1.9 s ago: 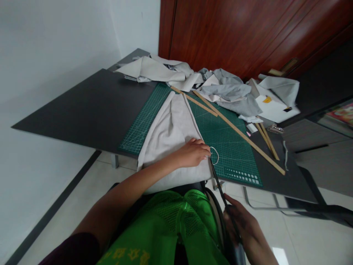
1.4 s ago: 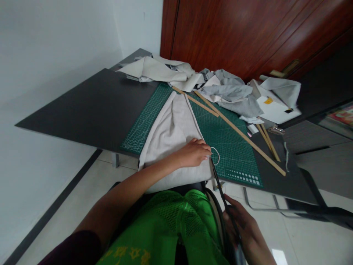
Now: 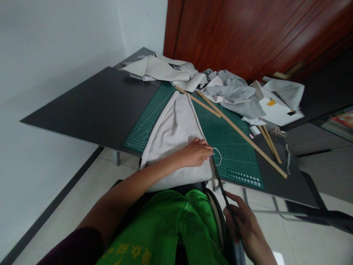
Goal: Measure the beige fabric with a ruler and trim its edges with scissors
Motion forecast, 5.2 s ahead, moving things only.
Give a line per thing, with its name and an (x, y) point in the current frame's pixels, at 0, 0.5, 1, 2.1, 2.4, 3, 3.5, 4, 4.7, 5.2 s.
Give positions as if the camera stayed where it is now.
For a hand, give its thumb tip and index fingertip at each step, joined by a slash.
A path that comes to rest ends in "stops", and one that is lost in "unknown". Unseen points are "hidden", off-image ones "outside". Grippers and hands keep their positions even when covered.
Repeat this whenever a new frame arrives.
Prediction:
left hand: (208, 158)/(212, 159) (208, 156)/(210, 158) (208, 156)/(210, 158) (208, 156)/(209, 158) (208, 156)/(209, 158) (208, 156)/(209, 158) (207, 153)/(209, 156) stops
right hand: (227, 207)/(223, 195) (222, 206)/(221, 194) (225, 205)/(222, 194) (227, 206)/(222, 194) (225, 205)/(221, 195) (224, 206)/(222, 195) (222, 199)/(220, 189) (223, 200)/(221, 191) (224, 203)/(221, 192) (222, 204)/(221, 193)

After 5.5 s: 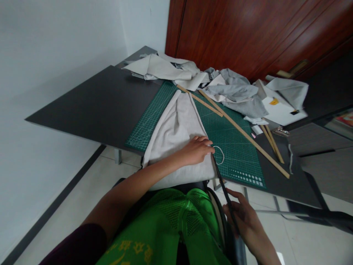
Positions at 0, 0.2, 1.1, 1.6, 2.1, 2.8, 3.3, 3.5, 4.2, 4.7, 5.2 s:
black scissors: (225, 191) (225, 192) (224, 192) (224, 191) (223, 188) (223, 188) (223, 188) (223, 188) (223, 183) stops
left hand: (206, 152)/(212, 156) (206, 152)/(212, 155) (208, 152)/(210, 152) (207, 153)/(210, 153) (208, 153)/(210, 153) (208, 152)/(208, 150) (208, 151)/(210, 151) (208, 152)/(210, 151) (208, 151)/(208, 151) (209, 152)/(208, 149) (208, 152)/(210, 149)
right hand: (223, 202)/(223, 192) (223, 203)/(224, 192) (226, 203)/(222, 191) (225, 202)/(223, 191) (223, 197)/(221, 188) (226, 197)/(221, 188) (225, 199)/(221, 188) (225, 199)/(221, 188) (223, 193)/(221, 184) stops

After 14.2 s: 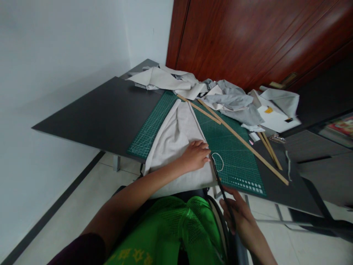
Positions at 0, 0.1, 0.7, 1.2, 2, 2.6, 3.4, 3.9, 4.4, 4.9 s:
black scissors: (222, 190) (222, 190) (221, 192) (258, 191) (224, 185) (221, 192) (216, 186) (215, 183) (215, 184) (216, 189)
folded beige fabric: (179, 147) (179, 147) (179, 147) (178, 147) (177, 148) (176, 157) stops
left hand: (209, 160)/(208, 156) (209, 159)/(208, 156) (208, 159)/(209, 156) (208, 160)/(209, 154) (208, 165)/(207, 149) (204, 166)/(206, 162) (201, 151)/(209, 140) (202, 153)/(207, 148) (205, 159)/(208, 147) (210, 171)/(208, 148)
right hand: (221, 198)/(220, 188) (221, 198)/(220, 188) (221, 200)/(218, 188) (249, 194)/(254, 190) (228, 194)/(223, 185) (226, 203)/(220, 191) (221, 196)/(216, 189) (225, 193)/(218, 186) (225, 194)/(217, 187) (224, 201)/(218, 193)

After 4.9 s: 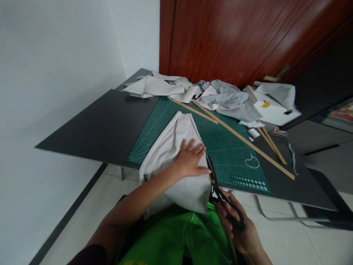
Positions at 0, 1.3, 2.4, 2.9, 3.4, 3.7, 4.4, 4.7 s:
black scissors: (218, 191) (212, 174) (214, 204) (220, 202) (219, 202) (218, 198) (216, 194) (215, 195)
folded beige fabric: (176, 163) (172, 170) (175, 171) stops
left hand: (210, 172)/(207, 150) (211, 195)/(202, 161) (204, 161)/(202, 155) (205, 161)/(199, 152) (203, 167)/(203, 164) (204, 170)/(206, 158) (204, 172)/(207, 153) (204, 172)/(206, 156)
right hand: (227, 203)/(220, 194) (216, 179)/(212, 174) (222, 223)/(216, 209) (225, 215)/(221, 206) (226, 220)/(220, 207) (218, 218)/(218, 203) (214, 212)/(215, 194) (215, 214)/(215, 195)

